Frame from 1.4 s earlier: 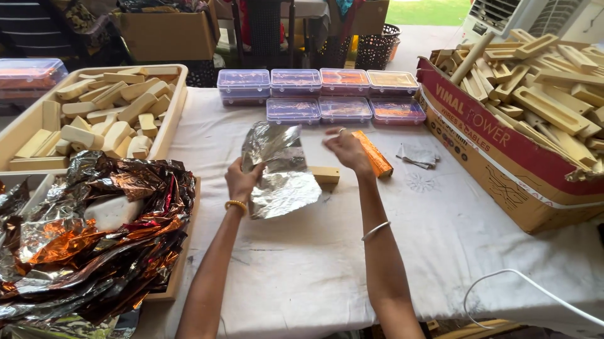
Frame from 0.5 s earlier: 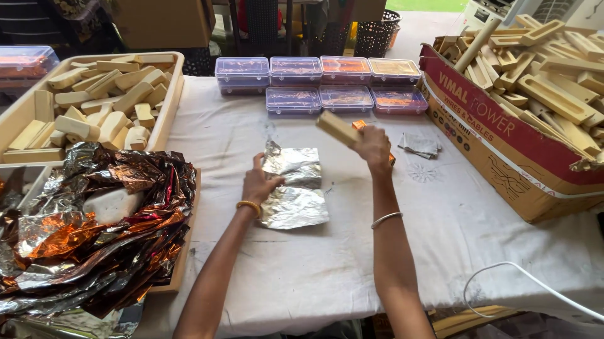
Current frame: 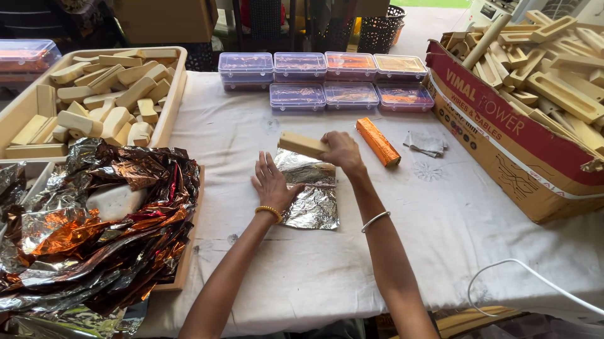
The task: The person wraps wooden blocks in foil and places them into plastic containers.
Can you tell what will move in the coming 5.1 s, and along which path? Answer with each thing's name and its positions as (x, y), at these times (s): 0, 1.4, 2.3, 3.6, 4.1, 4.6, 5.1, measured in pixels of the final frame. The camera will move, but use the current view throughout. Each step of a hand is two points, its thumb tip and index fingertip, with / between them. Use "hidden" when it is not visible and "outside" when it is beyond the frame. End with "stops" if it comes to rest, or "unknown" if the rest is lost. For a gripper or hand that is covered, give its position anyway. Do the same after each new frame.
silver and copper foil sheet: (308, 191) (313, 184) (314, 186) (315, 188) (318, 196) (317, 197) (321, 192)
wooden block: (306, 146) (314, 151) (316, 155) (305, 160) stops
left hand: (307, 186)/(267, 151) (314, 194)/(288, 164) (316, 195)/(290, 165) (297, 169)/(283, 142) (302, 173)/(294, 156) (296, 169)/(293, 168) (298, 176)/(292, 149)
right hand: (320, 159)/(321, 144) (331, 160)/(329, 143) (320, 153)/(328, 145) (315, 163)/(318, 149) (312, 172)/(317, 144) (317, 178)/(312, 153) (317, 165)/(317, 150)

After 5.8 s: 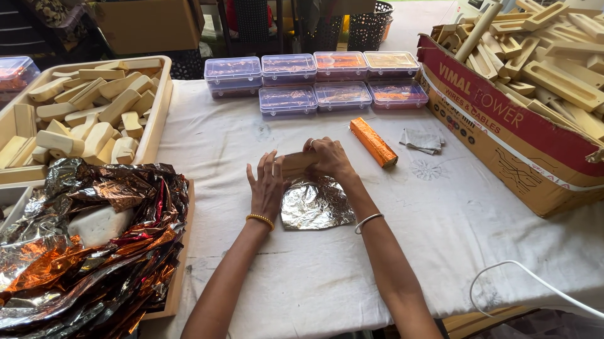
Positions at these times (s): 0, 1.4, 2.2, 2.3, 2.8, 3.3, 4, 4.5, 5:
silver and copper foil sheet: (314, 199) (315, 196) (315, 196) (314, 195) (306, 186) (303, 186) (299, 173) (299, 181) (293, 173)
left hand: (292, 185)/(281, 157) (294, 176)/(283, 164) (281, 176)/(280, 159) (278, 174)/(280, 159) (274, 169)/(262, 149) (273, 168)/(263, 148) (274, 171)/(261, 151) (283, 194)/(262, 151) (280, 191)/(263, 151)
right hand: (306, 173)/(306, 152) (303, 160)/(303, 148) (303, 159)/(302, 150) (303, 159)/(302, 150) (301, 158)/(301, 150) (302, 158)/(302, 151) (301, 161)/(303, 146) (301, 171)/(301, 146) (301, 176)/(300, 152)

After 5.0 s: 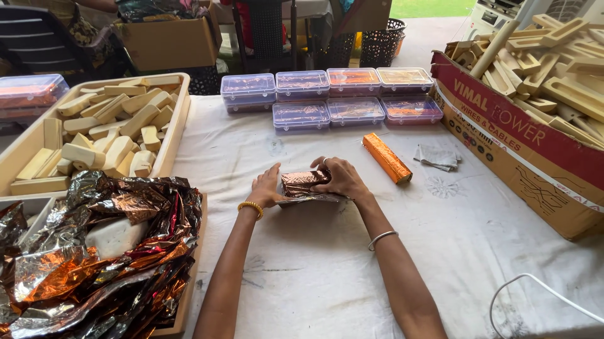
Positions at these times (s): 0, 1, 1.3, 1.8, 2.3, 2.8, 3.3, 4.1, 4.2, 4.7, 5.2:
silver and copper foil sheet: (306, 186) (309, 191) (312, 201) (313, 202) (302, 182) (304, 182) (302, 183) (308, 192) (307, 192) (304, 185) (300, 183)
left hand: (293, 204)/(277, 164) (296, 205)/(296, 183) (297, 202)/(297, 183) (298, 223)/(291, 204) (302, 237)/(293, 201) (306, 235)/(297, 177) (304, 236)/(298, 179) (297, 237)/(288, 217) (299, 234)/(286, 205) (305, 228)/(294, 177) (306, 240)/(295, 188)
right hand: (314, 190)/(313, 166) (306, 184)/(313, 163) (310, 173)/(312, 164) (306, 185)/(311, 164) (307, 186)/(310, 169) (308, 186)/(310, 168) (302, 192)/(304, 171) (309, 188)/(302, 168) (310, 185)/(303, 167) (310, 184)/(304, 162) (309, 192)/(304, 169)

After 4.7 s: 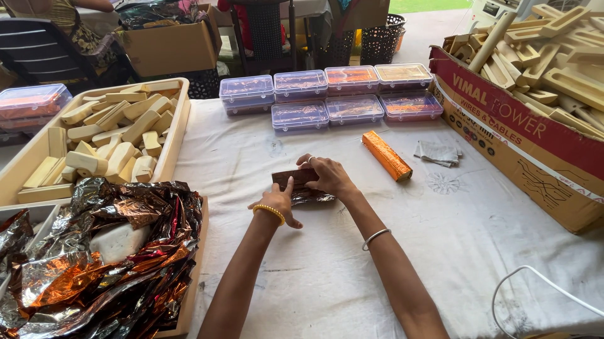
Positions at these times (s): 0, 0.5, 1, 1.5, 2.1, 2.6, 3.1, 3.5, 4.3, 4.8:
silver and copper foil sheet: (301, 186) (297, 184) (299, 180) (297, 185) (324, 162) (371, 158) stops
wooden block: (297, 180) (296, 184) (299, 180) (297, 185) (324, 162) (371, 158) stops
clear plastic container with hinged lid: hidden hidden hidden hidden hidden hidden hidden outside outside (372, 241)
left hand: (303, 229)/(291, 178) (305, 241)/(292, 189) (301, 218)/(284, 175) (297, 236)/(283, 206) (298, 241)/(283, 226) (309, 238)/(294, 221) (313, 237)/(294, 225) (310, 240)/(292, 231) (314, 236)/(296, 227) (307, 227)/(287, 225)
right hand: (307, 185)/(300, 162) (306, 193)/(301, 169) (306, 187)/(302, 169) (302, 187)/(302, 172) (326, 174)/(336, 157) (334, 191)/(349, 163) outside outside outside (398, 251)/(448, 207)

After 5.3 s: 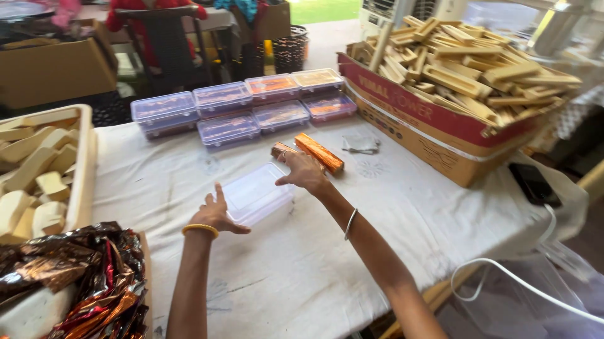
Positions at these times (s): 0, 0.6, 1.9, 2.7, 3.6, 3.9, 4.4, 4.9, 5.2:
silver and copper foil sheet: (286, 153) (286, 153) (286, 153) (296, 154) (296, 159) (294, 144) (271, 194) (266, 200) (265, 200)
wooden block: (286, 153) (286, 153) (286, 153) (296, 154) (296, 159) (294, 144) (271, 194) (266, 200) (265, 200)
clear plastic container with hinged lid: (257, 195) (253, 188) (249, 189) (255, 195) (258, 192) (263, 196) (269, 201) stops
left hand: (248, 235)/(214, 184) (226, 200)/(212, 173) (208, 167)/(221, 176) (220, 181)/(198, 187) (242, 212)/(200, 193) (241, 215)/(221, 183) (236, 204)/(234, 179) stops
right hand: (275, 184)/(283, 161) (266, 166)/(272, 160) (259, 189)/(255, 150) (291, 147)/(298, 139) (298, 168)/(306, 150) (295, 152)/(302, 135) (274, 188)/(270, 184) (270, 201)/(261, 182) (271, 211)/(261, 191)

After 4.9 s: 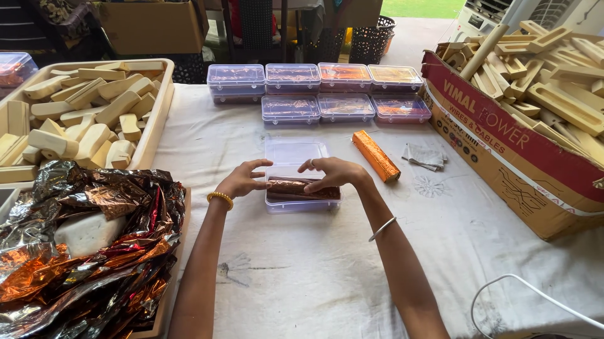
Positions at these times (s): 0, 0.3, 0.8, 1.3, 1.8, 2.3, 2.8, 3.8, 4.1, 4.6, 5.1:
silver and copper foil sheet: (302, 190) (301, 190) (295, 187) (298, 182) (298, 168) (303, 168) (305, 169) (295, 164) stops
wooden block: (302, 190) (301, 190) (295, 187) (298, 182) (298, 168) (303, 168) (305, 169) (295, 164) stops
orange foil-wrapped block: (376, 155) (376, 155) (376, 155) (376, 155) (376, 155) (371, 148) (369, 146) (298, 180) stops
clear plastic container with hinged lid: (302, 193) (302, 193) (303, 187) (303, 187) (303, 187) (303, 187) (303, 187) (301, 184) (299, 182) stops
left hand: (271, 188)/(273, 163) (270, 188)/(273, 164) (290, 193)/(293, 171) (283, 195)/(284, 173) (281, 185)/(277, 149) (279, 181)/(274, 148) (266, 167)/(273, 148) (267, 161)/(258, 150) (270, 164)/(261, 152) (271, 159)/(267, 147) (280, 173)/(278, 161)
right hand: (305, 192)/(301, 171) (304, 203)/(299, 180) (315, 199)/(302, 182) (313, 195)/(309, 175) (309, 182)/(317, 162) (369, 154)/(387, 150) (368, 159)/(382, 147) (306, 192)/(304, 171) (302, 194)/(304, 174) (314, 162)/(314, 154) (323, 145)/(338, 146)

